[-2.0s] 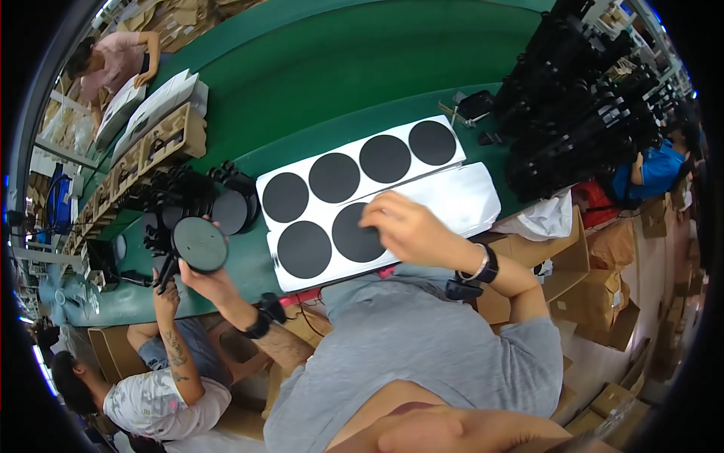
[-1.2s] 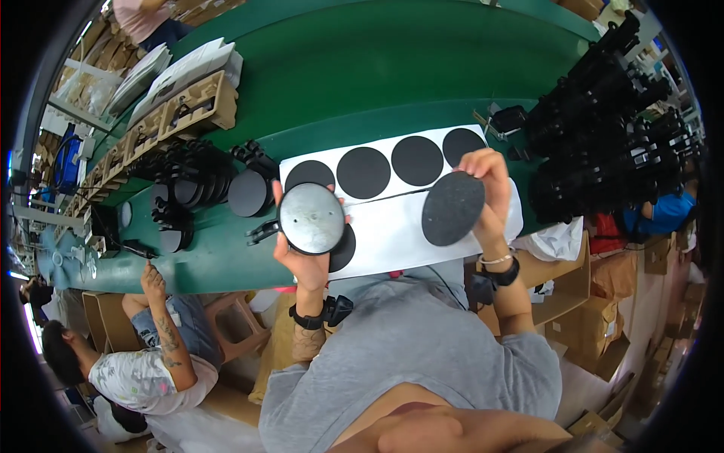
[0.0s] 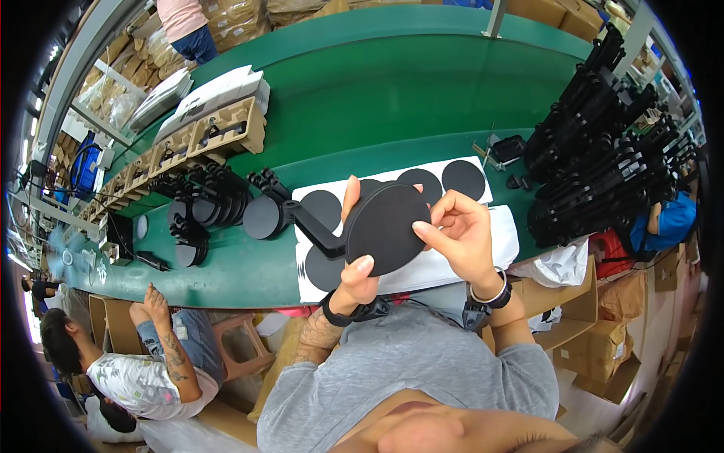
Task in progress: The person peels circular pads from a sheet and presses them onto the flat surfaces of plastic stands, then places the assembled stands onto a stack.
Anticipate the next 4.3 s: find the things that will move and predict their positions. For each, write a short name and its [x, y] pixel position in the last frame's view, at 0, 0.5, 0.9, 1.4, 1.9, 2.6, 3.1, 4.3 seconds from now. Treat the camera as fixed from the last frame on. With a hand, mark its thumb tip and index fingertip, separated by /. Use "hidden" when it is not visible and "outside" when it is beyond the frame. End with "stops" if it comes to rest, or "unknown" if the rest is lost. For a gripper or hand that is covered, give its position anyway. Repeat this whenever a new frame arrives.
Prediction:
black round stand with arm: [379, 230] [370, 212] [297, 108] [272, 80] [266, 85] [267, 102] stops
black circular pad: [388, 229] [375, 212] [301, 106] hidden hidden hidden hidden hidden
black round stand with arm: [264, 215] [264, 215] [264, 215] [264, 215] [264, 215] [264, 215] [264, 215] [279, 198]
black circular pad: [324, 268] [324, 268] [324, 268] [324, 268] [324, 268] [324, 268] [326, 259] [331, 239]
left hand: [369, 260]/[344, 171] [360, 241]/[344, 168] [356, 214]/[376, 193] [360, 190]/[386, 175] [366, 194]/[388, 180] [345, 269]/[292, 231] [385, 274]/[334, 223] [300, 212]/[267, 190]
right hand: [415, 229]/[433, 224] [409, 238]/[391, 236] [320, 99]/[314, 77] [285, 68]/[291, 57] [284, 89]/[295, 73] [287, 158]/[277, 143] [369, 238]/[348, 226] [378, 222]/[379, 211]

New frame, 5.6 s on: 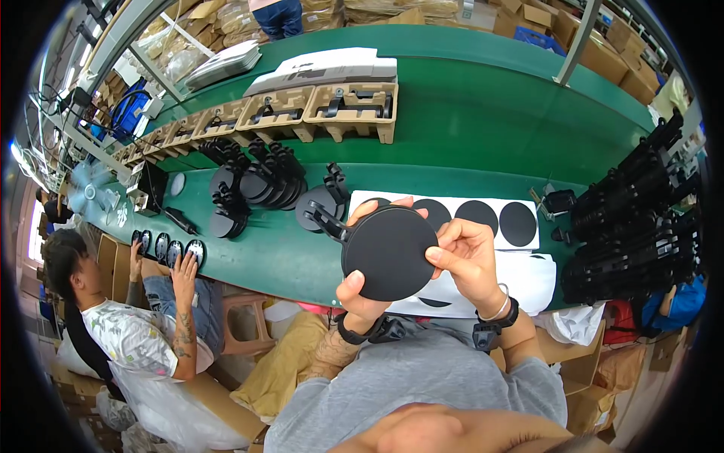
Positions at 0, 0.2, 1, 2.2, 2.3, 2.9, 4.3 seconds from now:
black round stand with arm: [382, 248] [385, 250] [400, 178] [300, 101] [301, 100] [331, 99] [331, 99]
black circular pad: [391, 254] [392, 255] [409, 177] hidden hidden hidden hidden
white backing sheet: [455, 288] [455, 288] [455, 288] [455, 288] [455, 288] [478, 218] hidden
left hand: [350, 273]/[373, 195] [359, 276]/[374, 196] [401, 186]/[401, 158] [402, 194]/[425, 190] [402, 195]/[425, 191] [406, 195]/[428, 189] [422, 240]/[420, 217]
right hand: [428, 252]/[437, 252] [427, 254]/[436, 255] [437, 190]/[432, 177] [310, 110]/[321, 100] [311, 110]/[321, 99] [497, 262]/[480, 217] [563, 256]/[563, 253]

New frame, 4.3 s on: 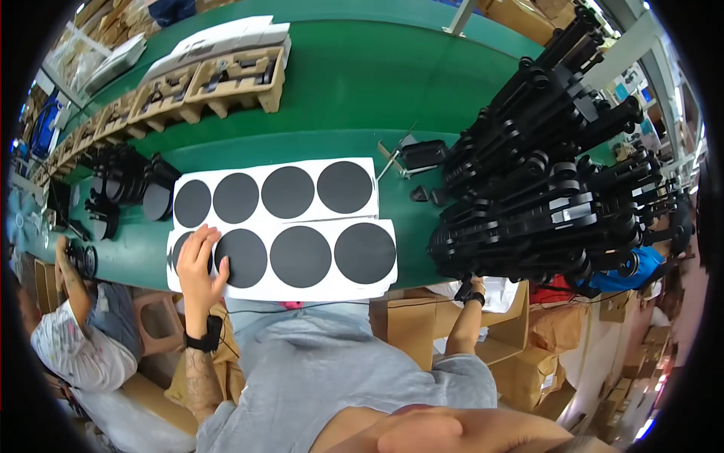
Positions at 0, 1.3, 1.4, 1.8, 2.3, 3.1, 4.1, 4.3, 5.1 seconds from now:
black round stand with arm: [157, 199] [157, 199] [157, 199] [161, 191] [110, 228] [110, 249] [118, 233] [113, 197] [165, 64]
black circular pad: [364, 253] [384, 263] [428, 285] [461, 312] [216, 251] [179, 242] [152, 226] [147, 181] hidden
left hand: [220, 263]/[215, 237] [232, 292]/[226, 240] [229, 294]/[225, 241] [168, 208]/[151, 181] [81, 236]/[111, 181] [87, 262]/[124, 193] [102, 232]/[134, 190] [130, 214]/[151, 197] [170, 169]/[190, 157]
right hand: [483, 262]/[484, 258] [386, 265]/[390, 269] [442, 293]/[448, 299] [481, 327]/[492, 327] [194, 253]/[196, 245] [164, 256]/[175, 249] [149, 262]/[126, 244] [135, 185]/[133, 165] [167, 64]/[175, 50]

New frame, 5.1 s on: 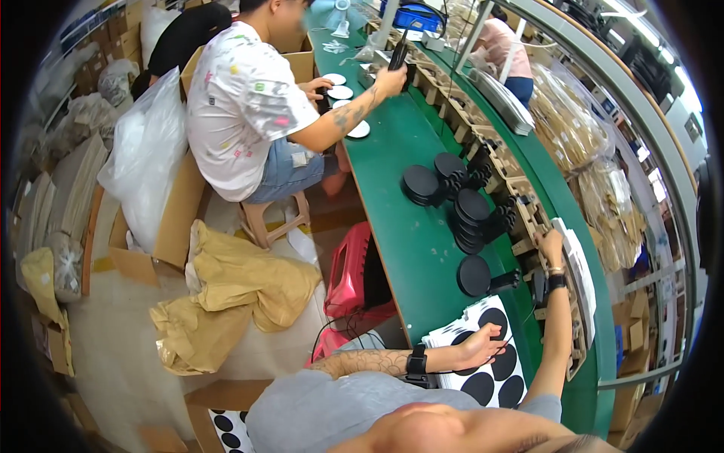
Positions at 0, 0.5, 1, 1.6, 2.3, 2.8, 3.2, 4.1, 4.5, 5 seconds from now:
black round stand with arm: [537, 236] [571, 305] stops
black round stand with arm: [474, 275] [474, 275] [474, 275] [474, 275] [474, 275] [474, 275] [474, 275] [474, 275] [474, 275] [458, 275]
black circular pad: [477, 388] [477, 388] [477, 388] [475, 385] [481, 389] [505, 368] [499, 374] [493, 372] [499, 367] [502, 366]
left hand: [499, 327]/[505, 338] [485, 318]/[497, 331] [476, 315]/[489, 328] [455, 360]/[472, 337] [453, 356]/[467, 339] [447, 364]/[462, 341] [453, 361]/[467, 337] [447, 353]/[463, 331] [449, 346]/[462, 320] [447, 298]/[454, 260]
right hand: [536, 235]/[545, 237] [535, 307]/[537, 294] [470, 379]/[472, 373] [473, 377]/[474, 366] [477, 382]/[476, 379] [494, 375]/[499, 380] [489, 387]/[496, 388] [477, 383]/[486, 380] [483, 378]/[489, 376] [485, 388]/[493, 380]

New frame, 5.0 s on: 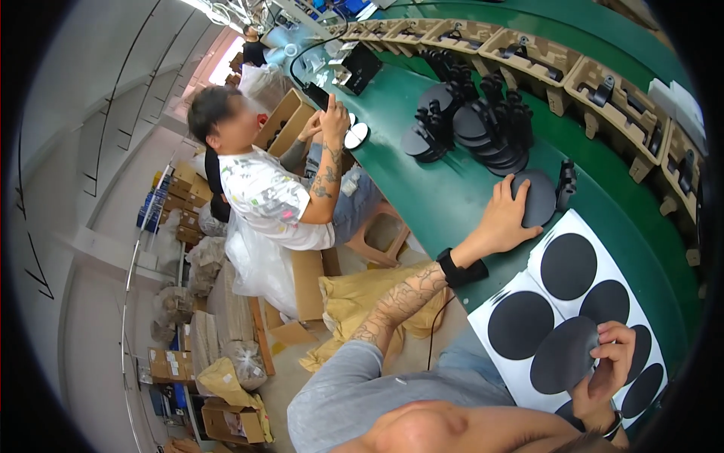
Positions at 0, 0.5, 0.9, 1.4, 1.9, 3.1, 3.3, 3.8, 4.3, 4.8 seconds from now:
black round stand with arm: [533, 198] [514, 184] [501, 315] [525, 333] [524, 330] [553, 322] [576, 310] [606, 302] [652, 221] [658, 92]
black circular pad: [563, 354] [565, 339] [547, 327] [525, 332] [523, 332] [558, 324] [585, 310] [615, 301] [654, 224] hidden
left hand: [536, 233]/[524, 180] [524, 216]/[518, 168] [451, 298]/[519, 249] [478, 307]/[538, 268] [478, 326]/[540, 270] [531, 337]/[575, 263] [583, 352]/[588, 257] [594, 339]/[603, 294] [568, 296]/[599, 265] [613, 289]/[635, 256]
right hand: [580, 373]/[596, 355] [584, 351]/[600, 342] [573, 341]/[583, 337] [553, 350]/[560, 350] [546, 352]/[554, 351] [572, 342]/[607, 313] [570, 354]/[580, 335] [622, 325]/[635, 298] [676, 218]/[676, 183] [647, 74]/[659, 67]

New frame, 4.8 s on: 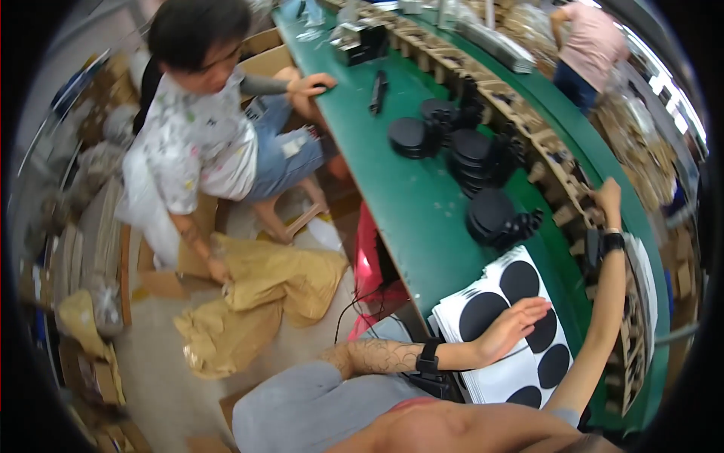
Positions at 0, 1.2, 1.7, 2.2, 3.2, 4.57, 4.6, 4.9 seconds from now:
black round stand with arm: [492, 212] [492, 212] [492, 212] [492, 212] [481, 214] [483, 296] stops
black circular pad: [483, 318] [483, 318] [478, 318] [533, 323] [492, 321] [454, 298] stops
left hand: [529, 320]/[545, 301] [482, 358]/[508, 286] [472, 353]/[492, 272] [452, 367]/[488, 304] [460, 225]/[496, 211] [414, 280]/[458, 239] stops
right hand: [589, 187]/[603, 188] [526, 345]/[520, 324] [499, 321]/[493, 291] [543, 316]/[544, 319] [502, 322]/[511, 323] [476, 315]/[484, 312] [475, 314]/[482, 312] [470, 310]/[477, 308]

